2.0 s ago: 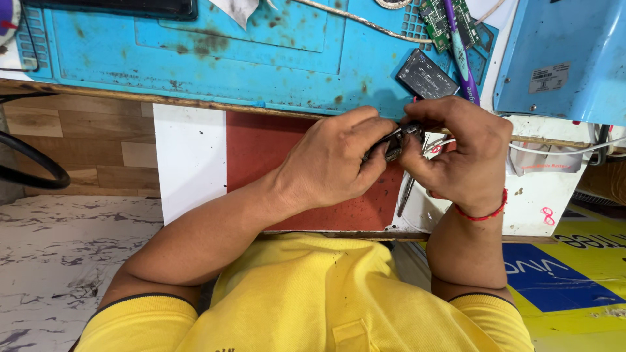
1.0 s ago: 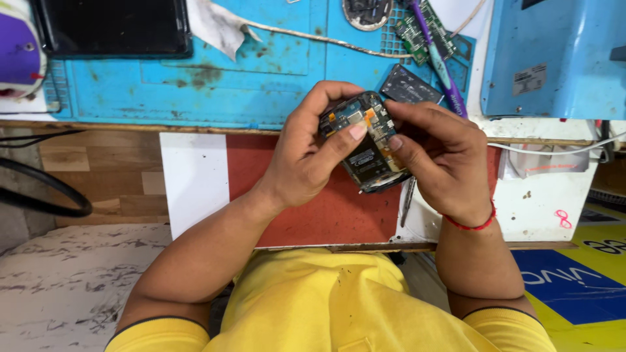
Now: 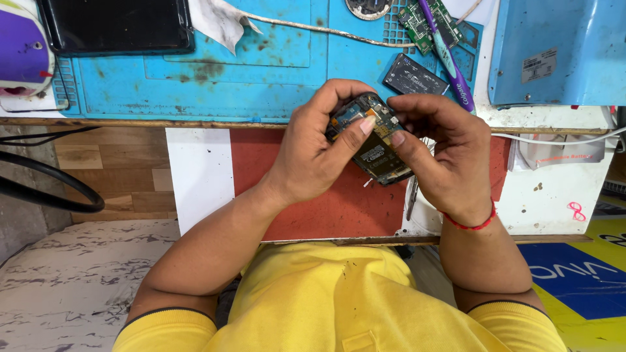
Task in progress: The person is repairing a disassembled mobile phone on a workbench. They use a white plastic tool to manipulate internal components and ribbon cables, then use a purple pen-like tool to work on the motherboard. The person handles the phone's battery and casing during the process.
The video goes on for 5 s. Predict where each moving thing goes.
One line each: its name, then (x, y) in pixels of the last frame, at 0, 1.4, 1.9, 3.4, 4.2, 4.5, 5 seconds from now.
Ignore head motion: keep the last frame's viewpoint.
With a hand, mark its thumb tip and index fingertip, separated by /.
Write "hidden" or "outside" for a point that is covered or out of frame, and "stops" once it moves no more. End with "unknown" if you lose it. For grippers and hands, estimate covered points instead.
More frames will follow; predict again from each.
opened smartphone with exposed battery and board: (373, 139) (382, 138) (384, 137) (423, 43) (409, 48) (410, 47) (413, 38)
left hand: (368, 123)/(370, 98) (371, 126)/(376, 100) (377, 126)/(378, 93) outside outside outside outside
right hand: (393, 132)/(397, 108) (385, 129)/(394, 114) (405, 126)/(409, 102) outside outside outside outside

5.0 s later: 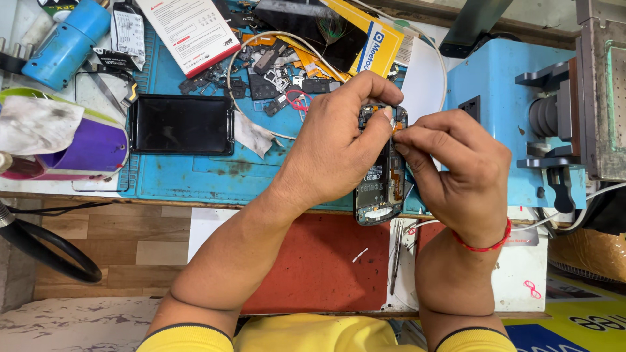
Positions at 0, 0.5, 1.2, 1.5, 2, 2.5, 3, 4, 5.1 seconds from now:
opened smartphone with exposed battery and board: (381, 164) (384, 168) (401, 174) (418, 166) (411, 145) (404, 158) (415, 155) (438, 158) (439, 177)
left hand: (383, 112)/(390, 98) (386, 118)/(385, 98) (401, 125)/(399, 105) (419, 150)/(417, 100) (400, 123)/(393, 107) (403, 169)/(400, 147) (419, 159)/(422, 129) (425, 157)/(428, 136) (422, 170)/(433, 145)
right hand: (401, 145)/(403, 132) (407, 163)/(397, 143) (431, 165)/(454, 127) (436, 168)/(490, 133) (449, 169)/(472, 125) (449, 167)/(495, 129) (437, 165)/(474, 129) (471, 158)/(501, 148) (467, 153)/(483, 150)

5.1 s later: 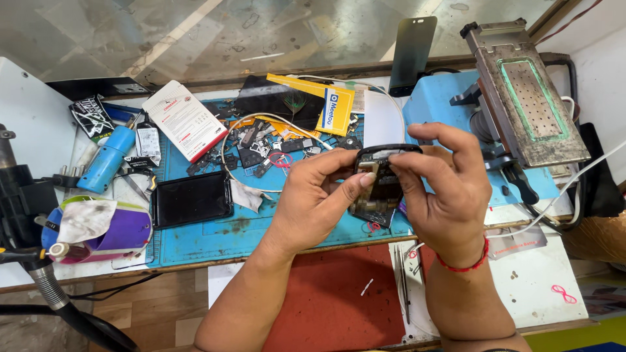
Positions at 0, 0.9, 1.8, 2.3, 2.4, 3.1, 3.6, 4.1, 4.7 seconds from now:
opened smartphone with exposed battery and board: (381, 183) (336, 187) (308, 157) (323, 175) (325, 178) (321, 180) (330, 197) (347, 206) (347, 207)
left hand: (368, 181)/(374, 161) (321, 176)/(334, 147) (211, 194)/(277, 108) (258, 127)/(320, 135) (262, 127)/(326, 135) (270, 132)/(331, 121) (300, 187)/(348, 134) (323, 191)/(360, 146) (323, 174)/(360, 147)
right hand: (394, 160)/(399, 154) (403, 164)/(385, 142) (356, 169)/(359, 170) (354, 182)/(375, 167) (353, 188)/(373, 173) (357, 201)/(356, 197) (364, 188)/(373, 178) (360, 179)/(365, 174) (361, 179)/(364, 170)

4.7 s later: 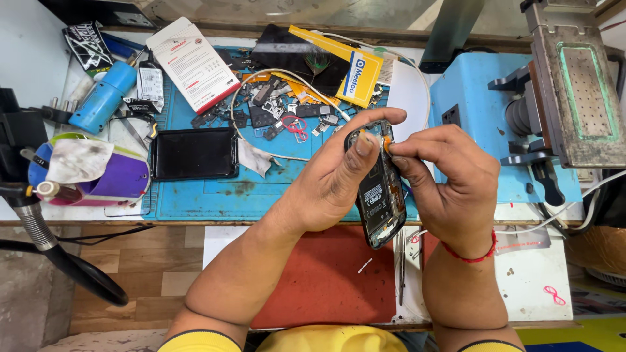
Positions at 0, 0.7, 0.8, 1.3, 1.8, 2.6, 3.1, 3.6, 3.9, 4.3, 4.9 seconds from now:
left hand: (366, 143)/(400, 118) (368, 145)/(404, 118) (366, 146)/(402, 121) (369, 145)/(404, 120) (372, 146)/(406, 122) (375, 150)/(404, 122) (381, 148)/(402, 127) (371, 141)/(396, 122) (379, 147)/(392, 121) (373, 147)/(406, 121) (377, 153)/(407, 126)
right hand: (394, 155)/(400, 145) (399, 153)/(411, 148) (401, 153)/(410, 146) (397, 153)/(407, 149) (399, 156)/(409, 153) (395, 153)/(404, 150) (390, 155)/(397, 148) (409, 166)/(388, 150) (400, 170)/(383, 154) (395, 167)/(393, 152) (397, 162)/(405, 156)

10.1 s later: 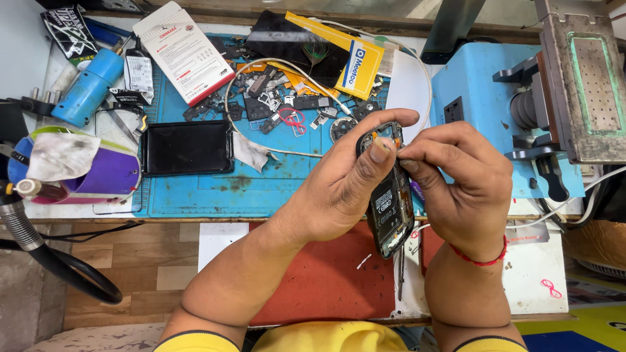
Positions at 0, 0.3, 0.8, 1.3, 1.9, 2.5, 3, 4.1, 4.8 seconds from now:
opened smartphone with exposed battery and board: (386, 189) (386, 190) (384, 192) (386, 171) (389, 149) (420, 167) (430, 172) (420, 176) (375, 125)
left hand: (383, 145)/(413, 127) (382, 146)/(414, 122) (388, 147)/(408, 125) (368, 144)/(421, 94) (394, 133)/(384, 108) (408, 160)/(410, 144) (420, 170)/(427, 145) (402, 155)/(405, 148) (363, 123)/(372, 110)
right hand: (404, 156)/(408, 147) (397, 158)/(404, 148) (405, 181)/(399, 164) (437, 162)/(451, 125) (408, 165)/(419, 137) (443, 153)/(449, 125) (443, 153)/(460, 121) (423, 161)/(455, 123) (413, 164)/(410, 138)

